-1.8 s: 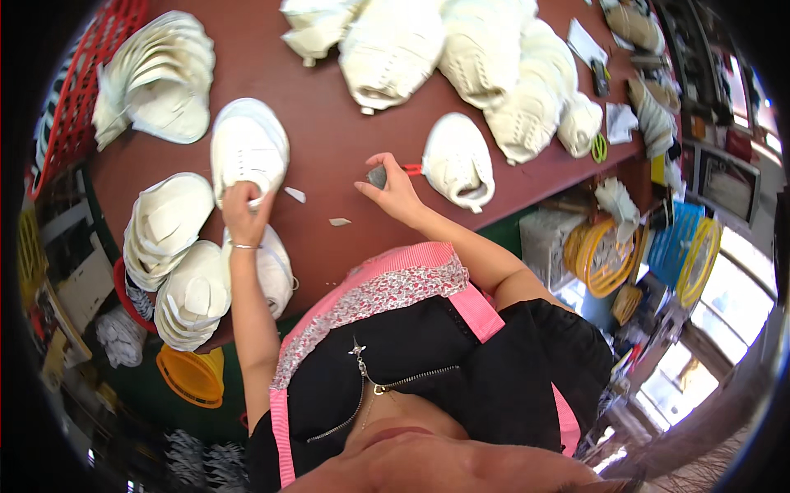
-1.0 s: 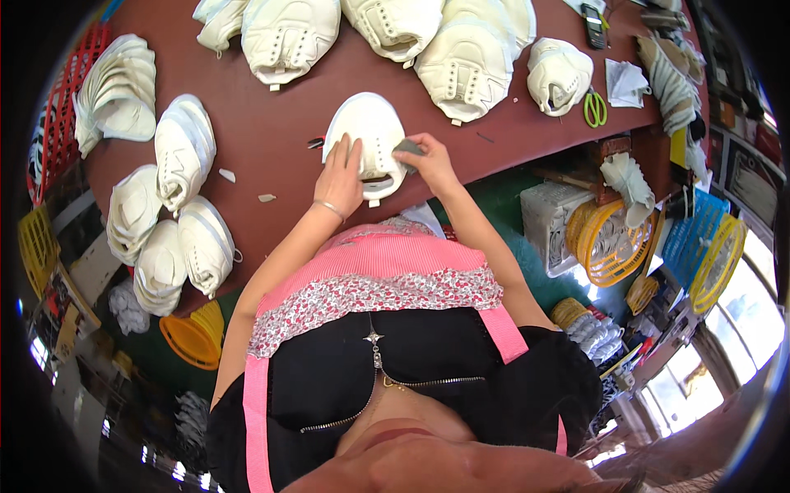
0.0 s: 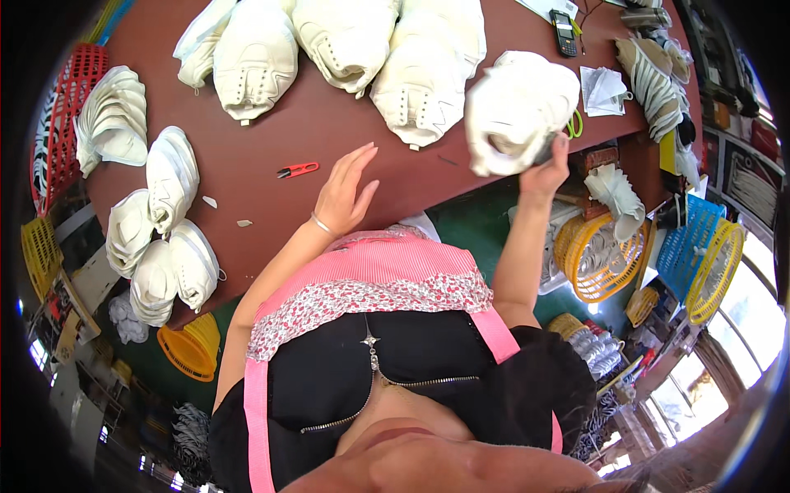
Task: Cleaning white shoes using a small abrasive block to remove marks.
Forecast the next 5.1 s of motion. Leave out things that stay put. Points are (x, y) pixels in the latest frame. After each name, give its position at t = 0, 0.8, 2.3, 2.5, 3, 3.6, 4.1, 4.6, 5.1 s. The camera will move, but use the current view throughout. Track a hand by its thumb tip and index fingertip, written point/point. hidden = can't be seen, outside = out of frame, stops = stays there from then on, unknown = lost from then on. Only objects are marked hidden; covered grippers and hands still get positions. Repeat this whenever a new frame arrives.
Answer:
gray abrasive block: (547, 150) (438, 92) (396, 153) (368, 194) (340, 199) (453, 152) (358, 162) (363, 176) (331, 166)
white shoe upper: (512, 120) (515, 93) stops
white shoe upper: (418, 99) (410, 96) (290, 196) (281, 199) (276, 213) (291, 207) (270, 209) (153, 206) (160, 196)
white shoe upper: hidden (308, 127) (308, 127) (308, 127) (308, 127) (409, 108) (415, 118) stops
white shoe upper: hidden hidden (274, 233) (274, 233) (274, 233) (274, 233) (274, 233) (264, 220) (255, 216)
left hand: (374, 185)/(373, 150) (420, 168)/(405, 129) (296, 236)/(292, 227) (276, 227)/(284, 219) (300, 252)/(285, 245) (311, 252)/(298, 247) (294, 257)/(281, 253) (186, 244)/(178, 233) (320, 205)/(287, 172)
right hand: (556, 136)/(554, 129) (431, 84)/(436, 79) (387, 146)/(393, 145) (359, 187)/(361, 183) (330, 195)/(335, 192) (446, 143)/(452, 142) (347, 160)/(354, 153) (354, 179)/(356, 170) (322, 174)/(333, 167)

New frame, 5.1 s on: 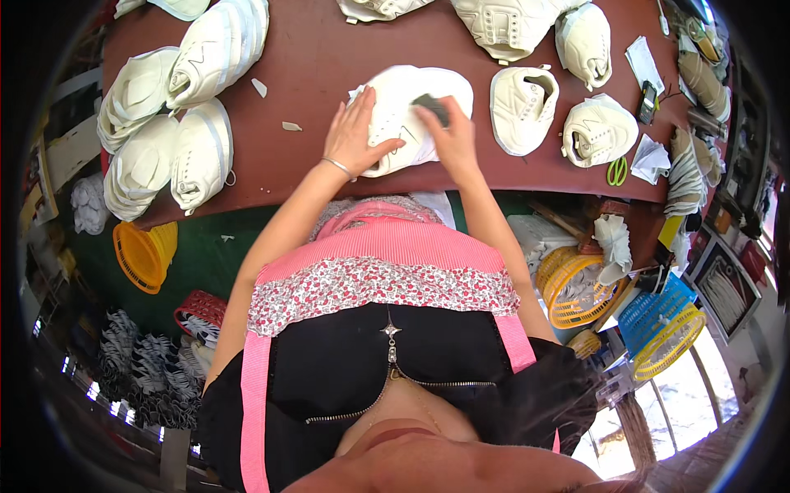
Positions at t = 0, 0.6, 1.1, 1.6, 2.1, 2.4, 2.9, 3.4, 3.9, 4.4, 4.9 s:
gray abrasive block: (430, 110) (420, 106) (398, 82) (383, 88) (414, 97) (411, 80) (398, 72) (474, 130) (452, 154) (460, 144) (468, 138)
white shoe upper: (397, 120) (395, 114) (391, 117) (395, 117) (399, 117) (399, 116) (399, 115) (392, 118) (363, 123) (249, 55) (202, 62)
left hand: (394, 142)/(378, 92) (406, 146)/(359, 96) (410, 141)/(352, 97) unknown
right hand: (418, 113)/(429, 112) (411, 107)/(419, 105) (395, 91)/(406, 86) (375, 95)/(389, 93) (408, 101)/(424, 104) (405, 84)/(418, 90) (392, 72)/(406, 72) (468, 125)/(471, 133) (453, 144)/(441, 145) (463, 135)/(456, 132) (473, 128)/(465, 127)

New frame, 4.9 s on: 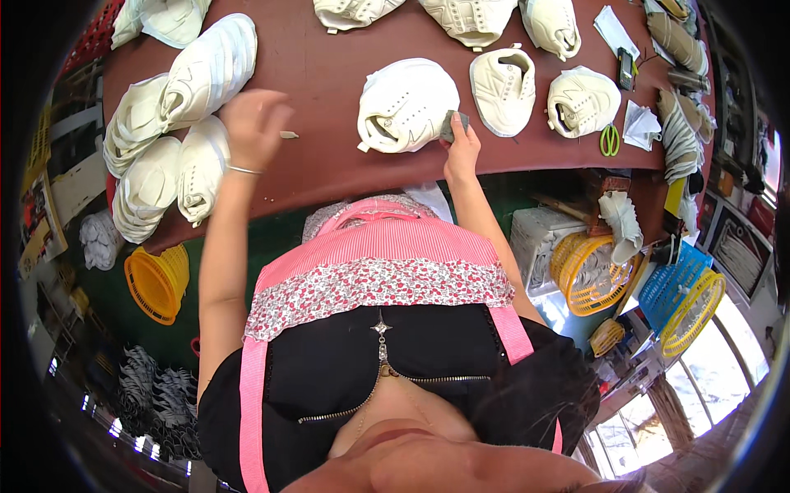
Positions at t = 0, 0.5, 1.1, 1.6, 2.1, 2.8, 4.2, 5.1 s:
gray abrasive block: (454, 126) (458, 122) (401, 94) (324, 124) (375, 92) (391, 134) (417, 145) (411, 151)
white shoe upper: (406, 106) (345, 84) (335, 148) (342, 147) (345, 142) (348, 144) (266, 119) (266, 119)
white shoe upper: hidden hidden hidden hidden hidden hidden (360, 143) (358, 127)
left hand: (285, 111)/(281, 94) (316, 149)/(321, 133) (337, 205)/(336, 196) (375, 192)/(352, 155) (373, 185)/(353, 151) (364, 190)/(341, 157) (348, 177)/(331, 151) (356, 173)/(351, 155)
right hand: (456, 115)/(449, 116) (458, 111)/(448, 114) (408, 105)/(408, 93) (323, 130)/(333, 121) (363, 103)/(372, 100) (387, 139)/(402, 139) (409, 137)/(407, 143) (410, 137)/(401, 146)

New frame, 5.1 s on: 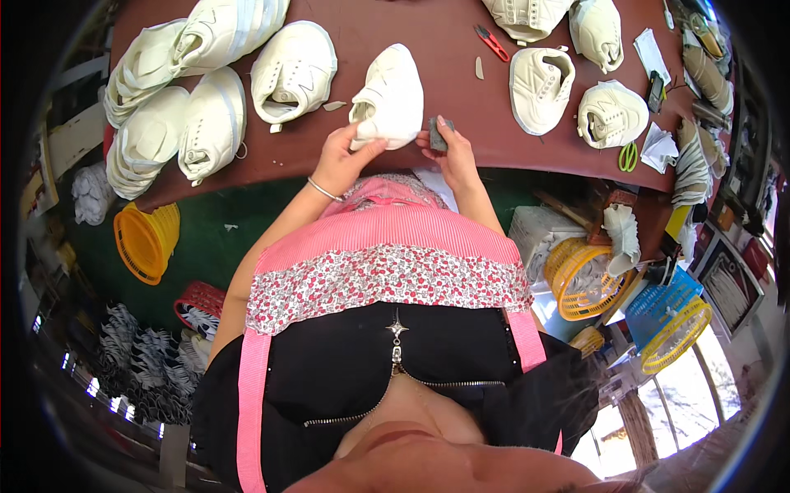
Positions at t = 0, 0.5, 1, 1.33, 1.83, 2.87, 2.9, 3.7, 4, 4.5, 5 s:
gray abrasive block: (439, 133) (444, 121) (451, 121) (444, 120) (440, 12) (482, 70) (487, 65) (432, 56) (361, 87) (376, 85) (340, 76)
white shoe upper: (294, 73) (261, 83) (187, 39) (234, 12) hidden hidden hidden hidden hidden hidden hidden
white shoe upper: (389, 99) (292, 74) (191, 25) (228, 17) (195, 44) stops
white shoe upper: outside outside outside outside outside (337, 80) (337, 81) (342, 86) (344, 85) (344, 83) (351, 89)
stack of white shoe uppers: hidden hidden outside outside outside (445, 63) (448, 61) (491, 18) (491, 27) stops
left hand: (382, 145)/(379, 126) (295, 141)/(292, 126) (204, 112)/(206, 88) (207, 37)/(198, 24) outside (294, 90)/(318, 85) (295, 92)/(319, 89) (358, 139)/(350, 124) (363, 137)/(340, 101) (359, 123)/(324, 84) (368, 133)/(351, 105)
right hand: (441, 118)/(429, 126) (445, 105)/(437, 114) (453, 106)/(444, 115) (445, 105)/(435, 115) (436, 5)/(433, 6) (484, 61)/(481, 63) (483, 57)/(484, 60) (423, 59)/(432, 54) (356, 93)/(372, 92) (369, 91)/(387, 92) (341, 78)/(354, 75)

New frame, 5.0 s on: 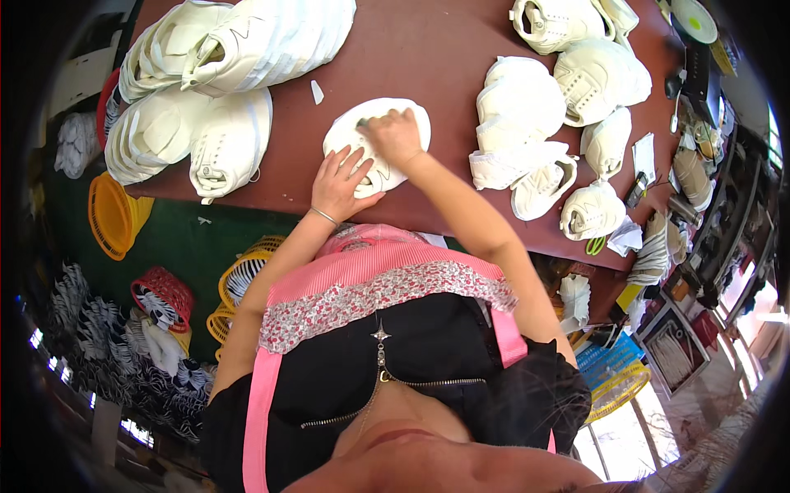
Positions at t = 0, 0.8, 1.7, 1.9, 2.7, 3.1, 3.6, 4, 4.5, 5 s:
gray abrasive block: (364, 124) (369, 110) (398, 157) (431, 153) (422, 145) (353, 142) (353, 128) (352, 141) (393, 159) (435, 179)
white shoe upper: (374, 145) (377, 141) (374, 141) (376, 145) (387, 146) (400, 141) (400, 142) (398, 144) (389, 146) (385, 143)
left hand: (379, 192)/(370, 161) (383, 183)/(373, 158) (377, 192)/(368, 155) (370, 194)/(361, 164) (381, 199)/(384, 196) (392, 188)/(396, 175) (393, 185)/(399, 173) (391, 185)/(396, 175) (387, 196)/(390, 186) (369, 200)/(360, 188)
right hand: (365, 127)/(377, 127) (365, 114)/(382, 117) (393, 157)/(404, 165) (425, 153)/(434, 163) (420, 147)/(422, 140) (344, 152)/(362, 142) (349, 139)/(364, 127) (350, 146)/(360, 137) (395, 98)/(413, 102) (445, 172)/(434, 172)

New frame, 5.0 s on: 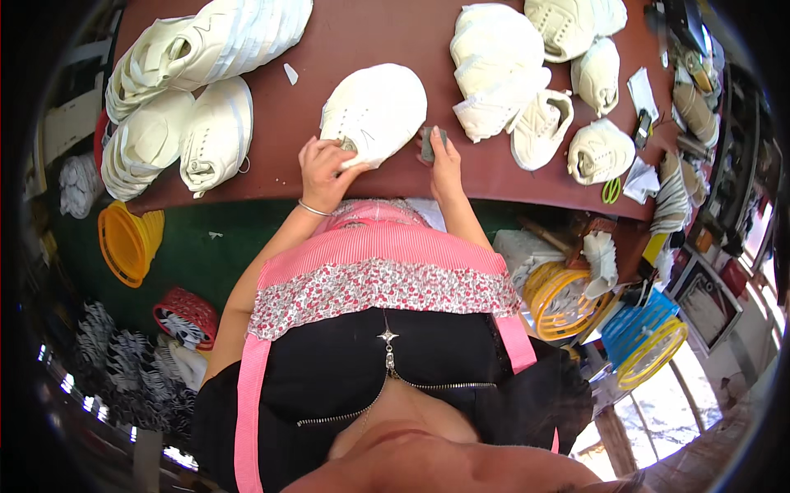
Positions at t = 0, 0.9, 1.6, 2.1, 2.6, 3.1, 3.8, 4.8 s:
gray abrasive block: (430, 143) (422, 167) (394, 101) (411, 103) (379, 95) (406, 88) hidden (420, 113)
white shoe upper: (373, 115) (353, 28) stops
left hand: (362, 171)/(352, 159) (349, 99)/(356, 90) (368, 152)/(362, 117) stops
right hand: (438, 133)/(427, 137) (413, 158)/(412, 163) (388, 107)/(401, 107) (402, 107)/(413, 113) (377, 99)/(387, 102) (397, 92)/(408, 96) (391, 92)/(397, 96) (413, 112)/(422, 123)

